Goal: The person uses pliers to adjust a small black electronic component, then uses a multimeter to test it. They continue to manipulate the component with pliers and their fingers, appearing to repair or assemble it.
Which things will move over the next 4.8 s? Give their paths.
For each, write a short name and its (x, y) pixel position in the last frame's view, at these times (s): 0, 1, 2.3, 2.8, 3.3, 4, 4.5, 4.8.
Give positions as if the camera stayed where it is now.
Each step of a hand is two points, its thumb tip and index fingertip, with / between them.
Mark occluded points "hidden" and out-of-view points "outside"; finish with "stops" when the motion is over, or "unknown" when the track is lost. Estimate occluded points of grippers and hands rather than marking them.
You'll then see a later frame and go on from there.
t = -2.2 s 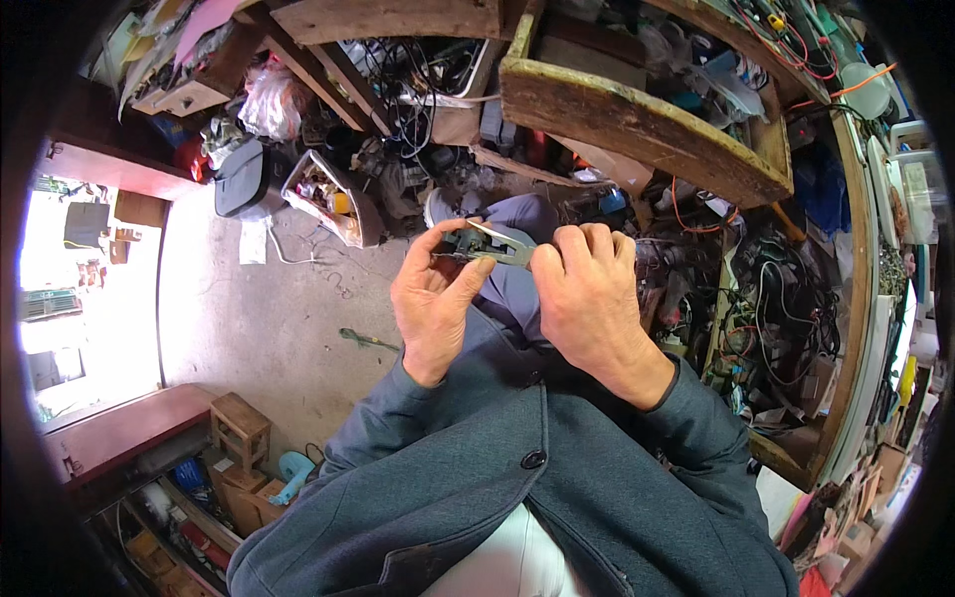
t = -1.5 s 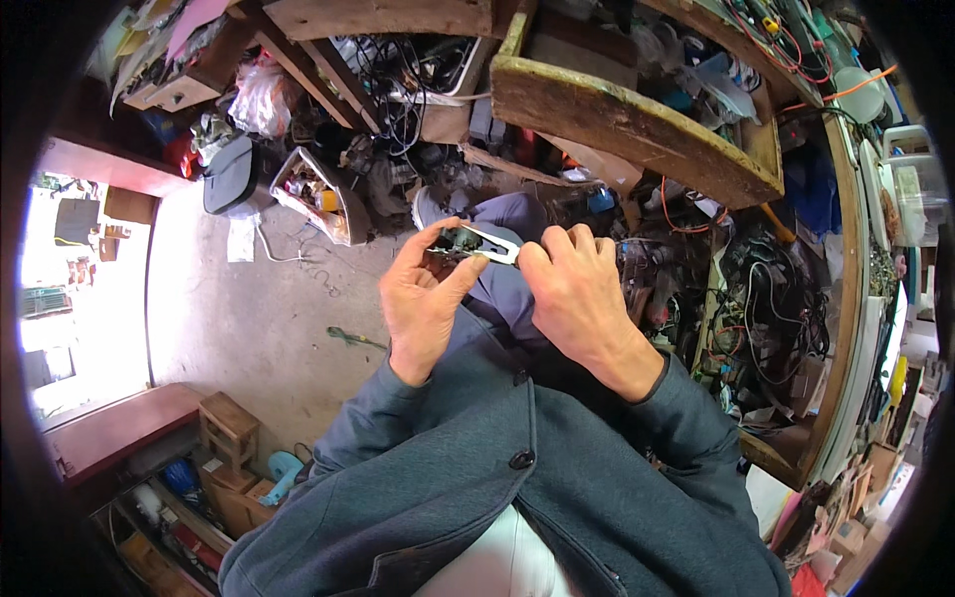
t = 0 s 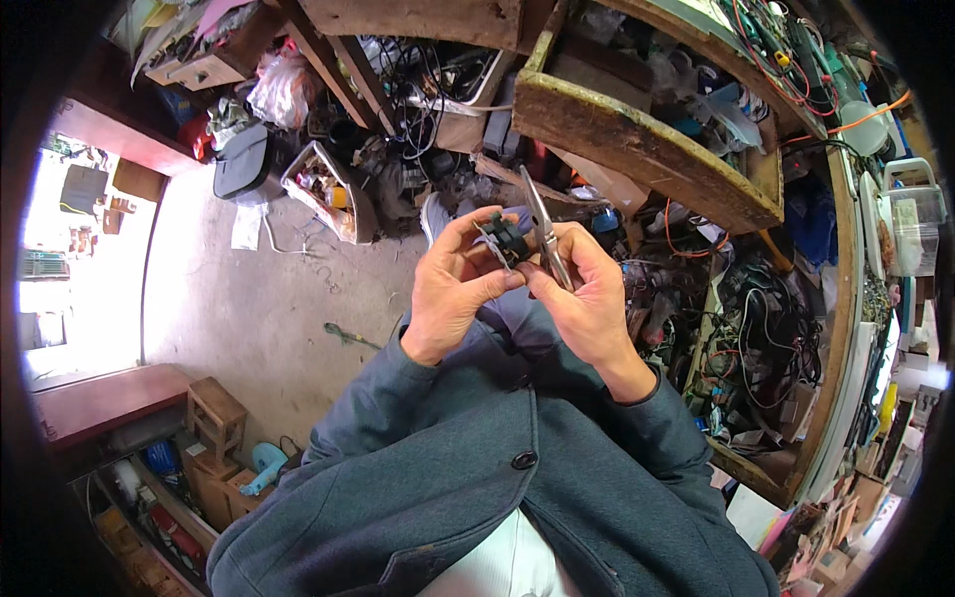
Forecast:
small black electronic component: (503, 240) (451, 240) (465, 253) (467, 250) (457, 198) (618, 54) (618, 54) (610, 53)
needle-nose pliers: (549, 243) (543, 280) (543, 281) (540, 276) (586, 237) outside outside outside
left hand: (518, 280)/(496, 208) (475, 266)/(440, 214) (477, 277)/(452, 232) (476, 274)/(454, 234) (465, 221)/(448, 173) (633, 68)/(611, 48) (636, 68)/(620, 54) (627, 68)/(604, 35)
right hand: (524, 272)/(541, 267) (566, 326)/(576, 307) (563, 294)/(575, 300) (561, 297)/(573, 303) (585, 264)/(605, 251) outside/(685, 6) (781, 25)/(778, 23) (767, 22)/(768, 23)

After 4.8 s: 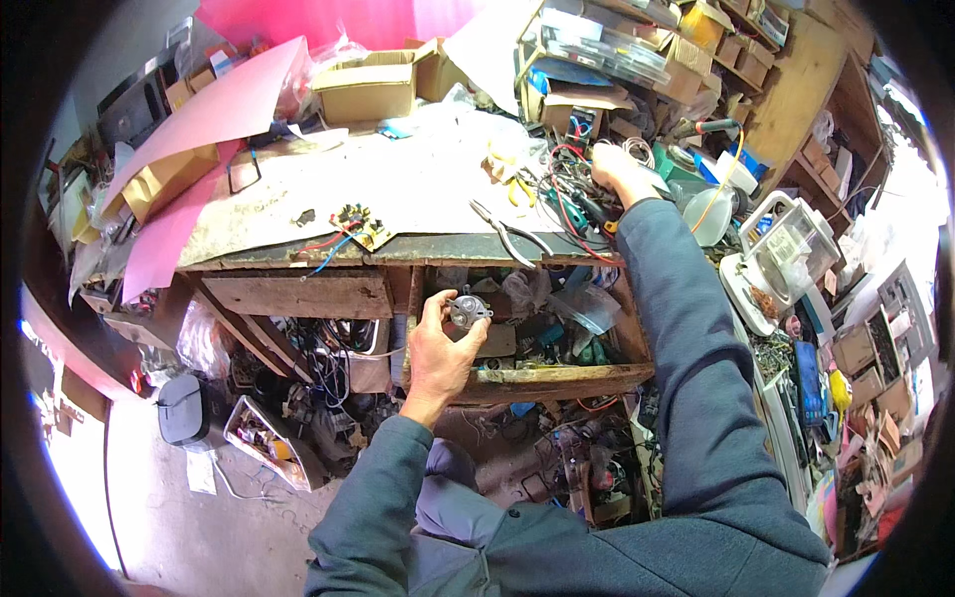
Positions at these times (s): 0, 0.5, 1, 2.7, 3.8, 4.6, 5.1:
small black electronic component: (467, 312) (471, 314) (471, 313) (470, 299) (454, 297) stops
pair of multimeter probes with red and black leads: hidden hidden hidden (643, 151) (518, 291) stops
left hand: (484, 322)/(458, 294) (490, 324)/(467, 299) (488, 322)/(466, 298) (485, 311)/(465, 285) (434, 283)/(454, 295) stops
right hand: (597, 168)/(599, 166) (590, 155)/(597, 150) (588, 173)/(594, 166) (634, 123)/(638, 128) (528, 278)/(519, 270) stops

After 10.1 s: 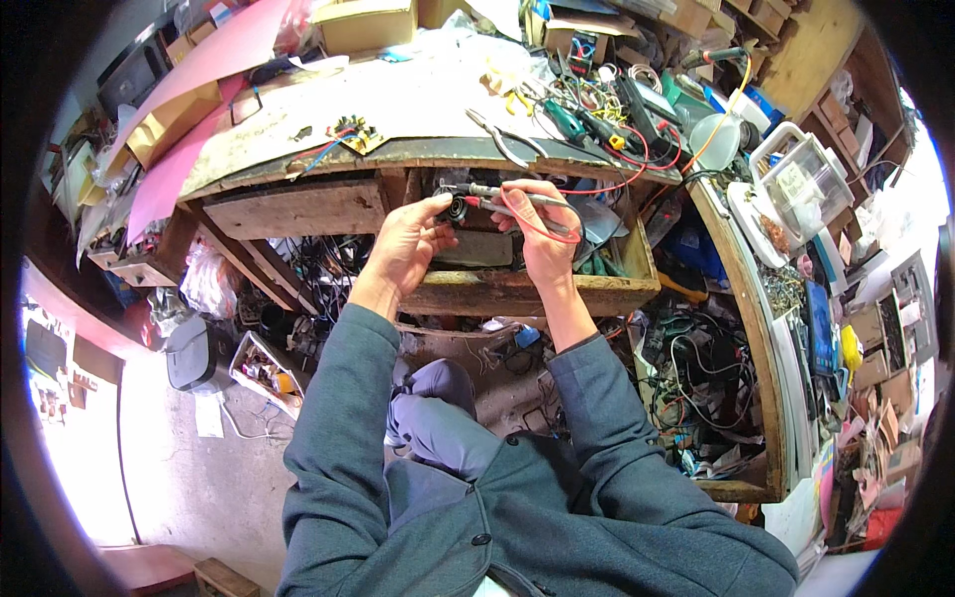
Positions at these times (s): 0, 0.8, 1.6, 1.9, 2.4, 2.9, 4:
small black electronic component: (452, 204) (453, 207) (453, 202) (452, 201) (452, 201) (460, 205) (386, 287)
needle-nose pliers: (494, 131) (494, 131) (494, 131) (494, 131) (499, 134) (550, 114) (462, 335)
pair of multimeter probes with red and black leads: (515, 201) (515, 205) (616, 226) (621, 247) (605, 254) (586, 262) (586, 262)
left hand: (444, 197)/(450, 201) (443, 197)/(440, 202) (468, 212)/(451, 187) (464, 208)/(463, 196) (469, 217)/(447, 187) (472, 223)/(457, 189) (374, 285)/(393, 262)
right hand: (516, 194)/(509, 186) (510, 193)/(506, 188) (585, 206)/(591, 224) (622, 238)/(632, 224) (497, 136)/(514, 127) (552, 108)/(554, 121) (492, 350)/(499, 341)

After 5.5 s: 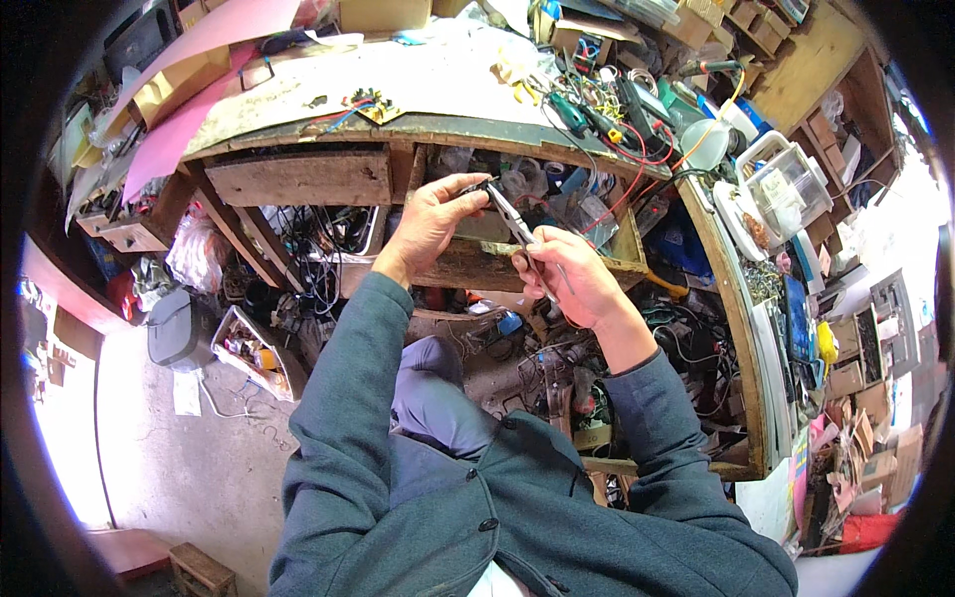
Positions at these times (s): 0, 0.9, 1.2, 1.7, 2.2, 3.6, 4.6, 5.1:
small black electronic component: (477, 191) (482, 196) (488, 197) (485, 196) (488, 197) stops
left hand: (481, 197)/(490, 180) (488, 205)/(493, 186) (487, 204)/(494, 187) (486, 204)/(493, 186) (495, 210)/(496, 184) stops
right hand: (535, 248)/(538, 254) (510, 253)/(518, 263) (508, 261)/(513, 270) (510, 257)/(523, 266) (518, 251)/(530, 259) (532, 244)/(526, 259) (530, 242)/(537, 266) (526, 251)/(528, 265)

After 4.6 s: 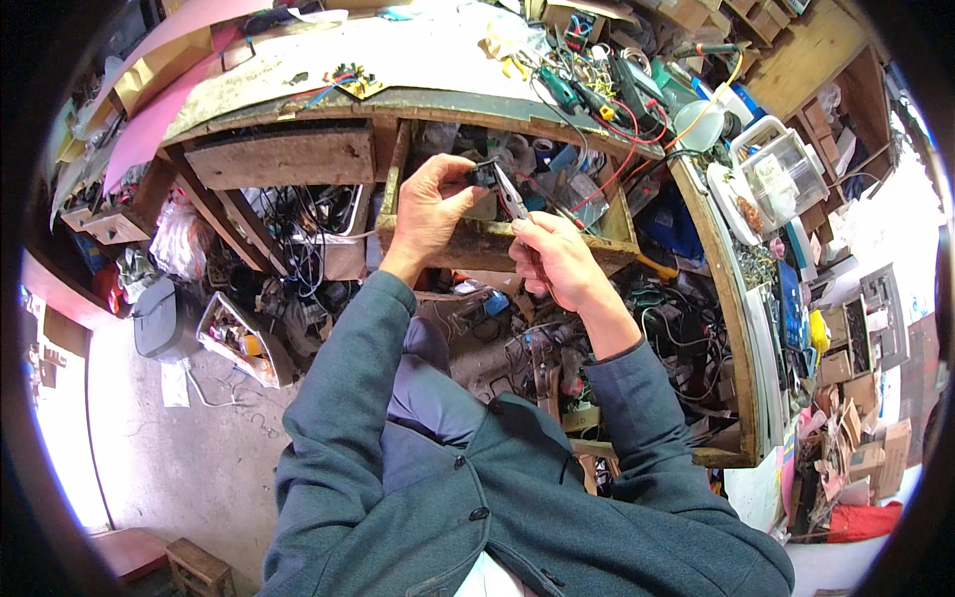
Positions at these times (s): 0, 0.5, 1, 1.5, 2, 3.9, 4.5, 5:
right hand: (517, 220)/(524, 244) (513, 229)/(516, 243) (518, 226)/(522, 250) (515, 233)/(527, 250) (524, 228)/(526, 248) (516, 234)/(521, 243) (519, 235)/(533, 246) (537, 223)/(525, 243)

